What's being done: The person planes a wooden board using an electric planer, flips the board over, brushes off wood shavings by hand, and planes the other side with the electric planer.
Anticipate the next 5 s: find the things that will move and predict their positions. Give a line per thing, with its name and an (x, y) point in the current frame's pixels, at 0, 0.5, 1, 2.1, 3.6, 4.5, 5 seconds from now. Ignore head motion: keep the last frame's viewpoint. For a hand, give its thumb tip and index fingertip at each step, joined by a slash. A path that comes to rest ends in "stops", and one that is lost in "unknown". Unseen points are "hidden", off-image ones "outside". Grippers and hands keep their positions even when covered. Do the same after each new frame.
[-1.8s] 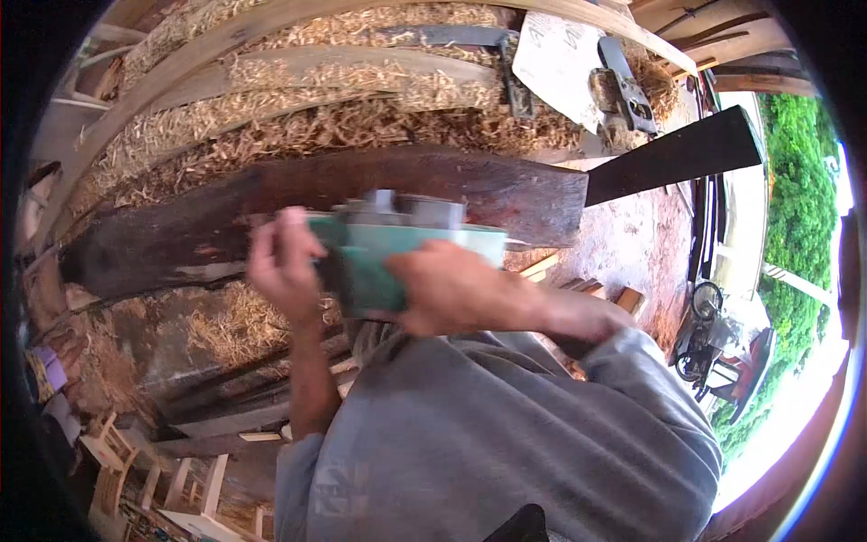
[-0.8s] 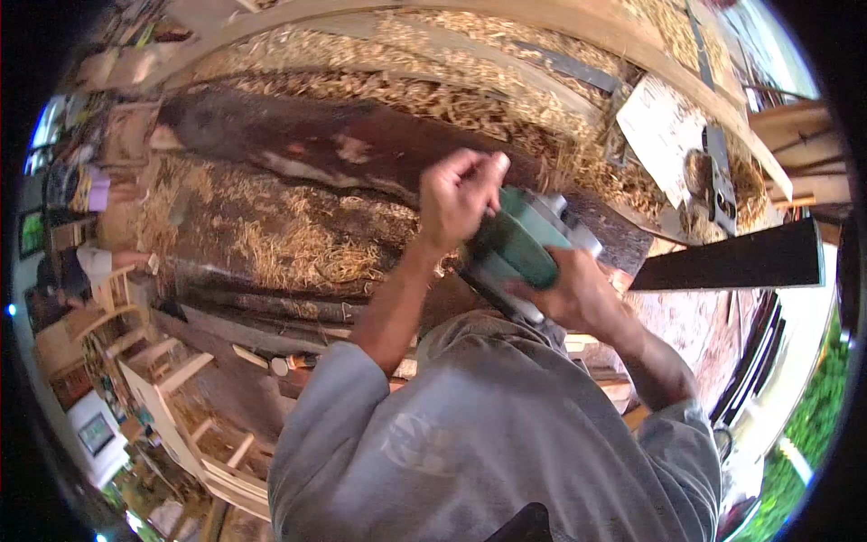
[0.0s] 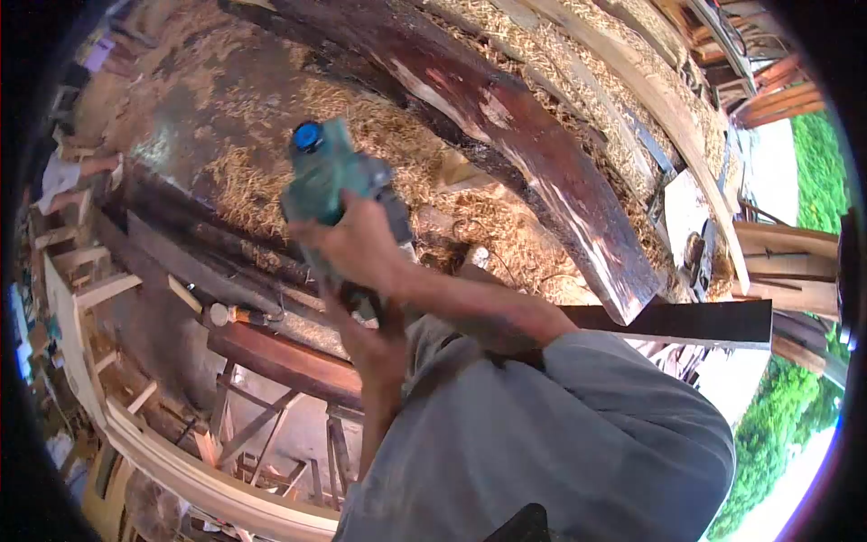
green electric planer: (341, 206) (322, 242) (380, 233) (374, 251) (292, 200) (295, 228) (316, 230)
handful of wood shavings: hidden hidden hidden (417, 240) (470, 60) (575, 173) (559, 171)
left hand: (397, 294)/(326, 273) (339, 256)/(297, 259) (388, 241)/(369, 245) (366, 246)/(365, 247) (264, 206)/(270, 204) (285, 233)/(277, 222) (302, 233)/(296, 217)
right hand: (293, 227)/(322, 208) (294, 246)/(314, 237) (496, 233)/(506, 239) (415, 248)/(418, 229) (455, 71)/(455, 33) (565, 188)/(597, 165) (566, 182)/(597, 168)

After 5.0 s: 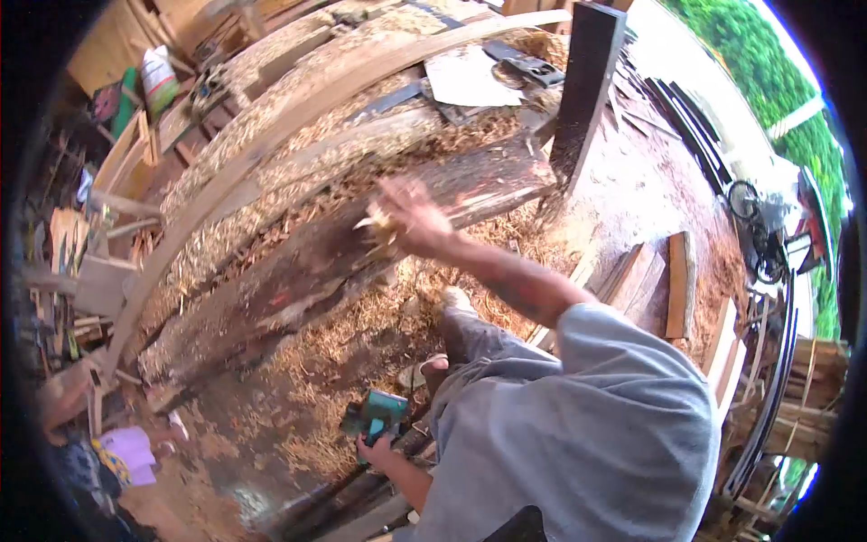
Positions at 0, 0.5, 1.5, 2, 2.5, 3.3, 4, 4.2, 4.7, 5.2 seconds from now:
green electric planer: (377, 417) (422, 387) (434, 339) (524, 203) (567, 164) (484, 195) (211, 376) (172, 407) (186, 394) (325, 279)
left hand: (374, 429)/(360, 429) (398, 403)/(404, 397) (533, 331)/(503, 342) (517, 293)/(505, 293) (566, 140)/(550, 128) (444, 170)/(436, 173) (174, 390)/(172, 393) (226, 467)/(229, 469) (210, 448)/(207, 453) (299, 268)/(284, 261)
right hand: (394, 218)/(388, 184) (595, 184)/(618, 169) (457, 346)/(443, 334) (595, 205)/(574, 194) (610, 165)/(606, 158) (535, 189)/(529, 189) (202, 378)/(211, 366) (154, 414)/(162, 405) (163, 404)/(165, 394) (370, 282)/(373, 264)

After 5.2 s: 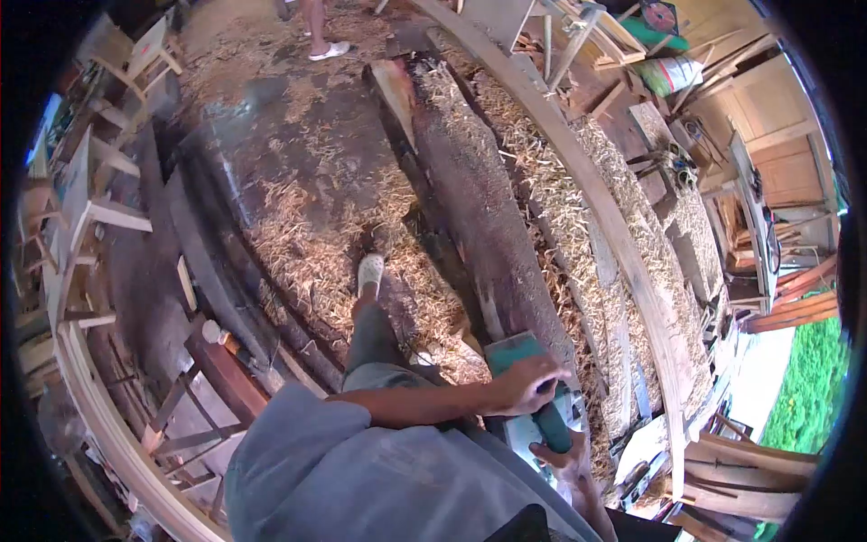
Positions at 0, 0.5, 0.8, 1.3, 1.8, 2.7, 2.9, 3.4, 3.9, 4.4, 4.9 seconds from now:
green electric planer: (538, 402) (413, 121) (377, 60) (452, 190) (434, 154) (480, 230) (502, 304) (397, 87) (407, 118) (542, 430) (503, 284)
left hand: (554, 380)/(565, 370) (430, 63)/(428, 66) outside (468, 135)/(468, 134) (462, 107)/(461, 106) (502, 178)/(497, 177) (531, 261)/(528, 256) (413, 30)/(414, 33) (413, 34)/(411, 38) (558, 425)/(573, 411) (518, 261)/(534, 234)
right hand: (530, 446)/(541, 442) (400, 117)/(414, 129) (362, 31)/(358, 34) (441, 214)/(453, 207) (425, 175)/(438, 174) (471, 262)/(480, 258) (494, 353)/(508, 355) (386, 77)/(391, 78) (390, 92)/(389, 90) (534, 473)/(544, 466) (501, 330)/(519, 341)

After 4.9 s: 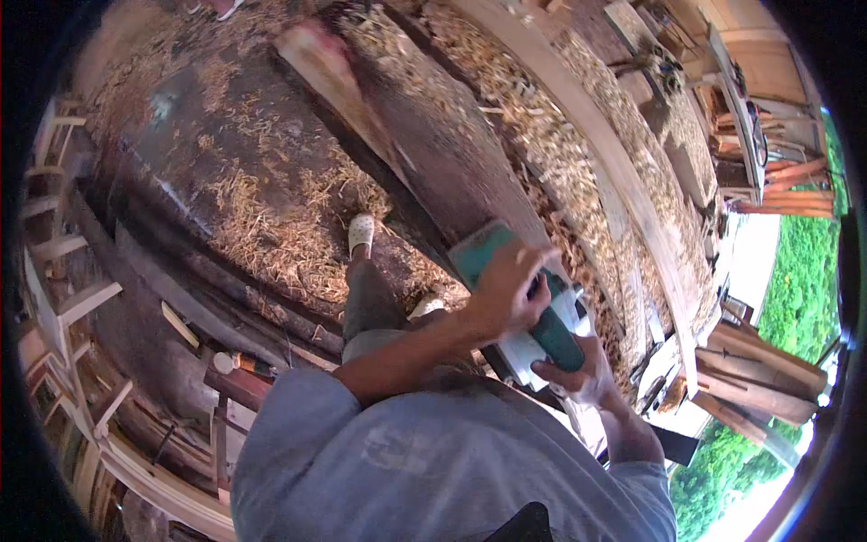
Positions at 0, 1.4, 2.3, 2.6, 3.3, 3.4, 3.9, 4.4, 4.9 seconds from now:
green electric planer: (528, 309) (591, 418) (569, 361) (476, 246) (317, 97) (361, 149) (596, 423) (608, 452) (605, 442)
left hand: (540, 277)/(557, 248) (597, 418)/(607, 413) (575, 360)/(592, 344) (465, 191)/(470, 149) (243, 241)/(219, 224) (256, 233)/(228, 214) (599, 414)/(606, 409) (609, 462)/(616, 459) (604, 451)/(613, 449)
right hand: (535, 364)/(551, 360) (591, 451)/(594, 439) (574, 411)/(582, 400) (481, 285)/(493, 270) (283, 54)/(287, 53) (323, 101)/(322, 94) (590, 447)/(594, 437) (607, 478)/(611, 475) (604, 472)/(607, 468)

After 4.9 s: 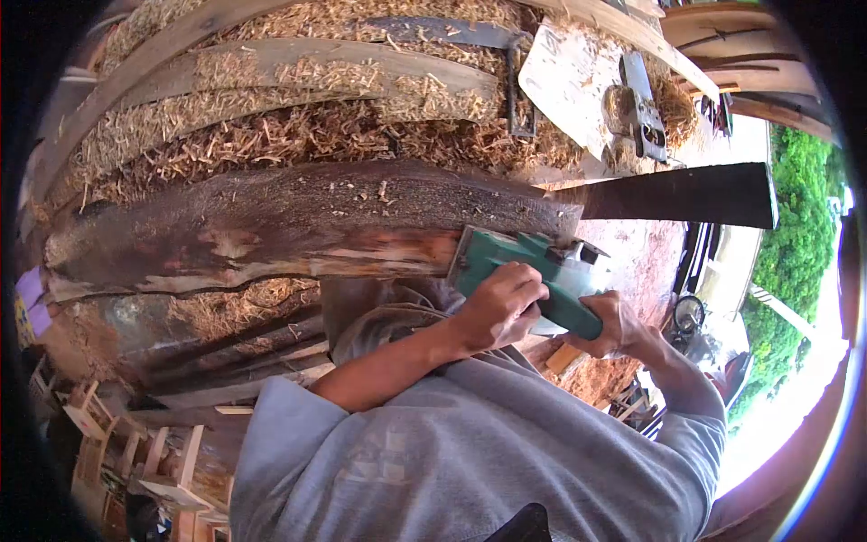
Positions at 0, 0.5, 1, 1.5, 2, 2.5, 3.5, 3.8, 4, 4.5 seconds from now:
green electric planer: (531, 280) (400, 280) (211, 293) (88, 343) (59, 316) (109, 346) (88, 312) (54, 321) (61, 305) (102, 317)
left hand: (533, 302)/(541, 294) (401, 293)/(400, 282) (203, 290)/(188, 277) (121, 380)/(105, 386) (218, 418)/(205, 417) (143, 396)/(130, 399) (75, 294)/(65, 283) (40, 299)/(35, 295) (37, 295)/(32, 290) (87, 287)/(81, 278)
right hand: (573, 336)/(580, 321) (460, 347)/(480, 325) (251, 354)/(273, 325) (77, 344)/(82, 331) (50, 337)/(51, 324) (85, 349)/(83, 330) (100, 346)/(108, 316) (54, 333)/(55, 321) (51, 319)/(48, 317) (110, 350)/(114, 318)

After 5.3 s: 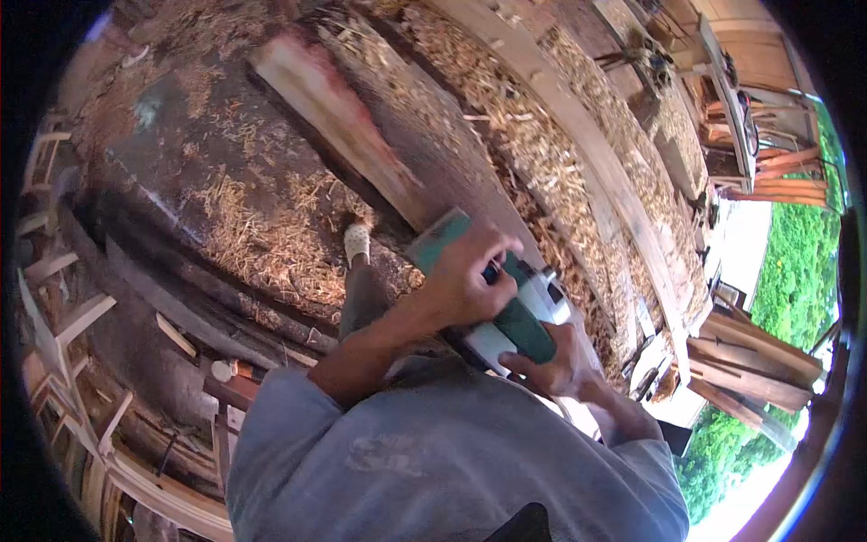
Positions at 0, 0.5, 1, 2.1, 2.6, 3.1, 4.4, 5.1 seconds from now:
green electric planer: (499, 298) (284, 101) (434, 237) (315, 47) (416, 138) (419, 112) (540, 309) (340, 28)
left hand: (505, 270)/(518, 246) outside (393, 111)/(402, 97) outside (423, 66)/(423, 63) (428, 43)/(428, 43) (570, 294)/(574, 280) outside
right hand: (503, 359)/(515, 341) (229, 68)/(216, 67) (403, 238)/(403, 216) (269, 11)/(257, 13) (405, 179)/(425, 161) (404, 166)/(425, 156) (541, 365)/(558, 364) (298, 17)/(307, 7)

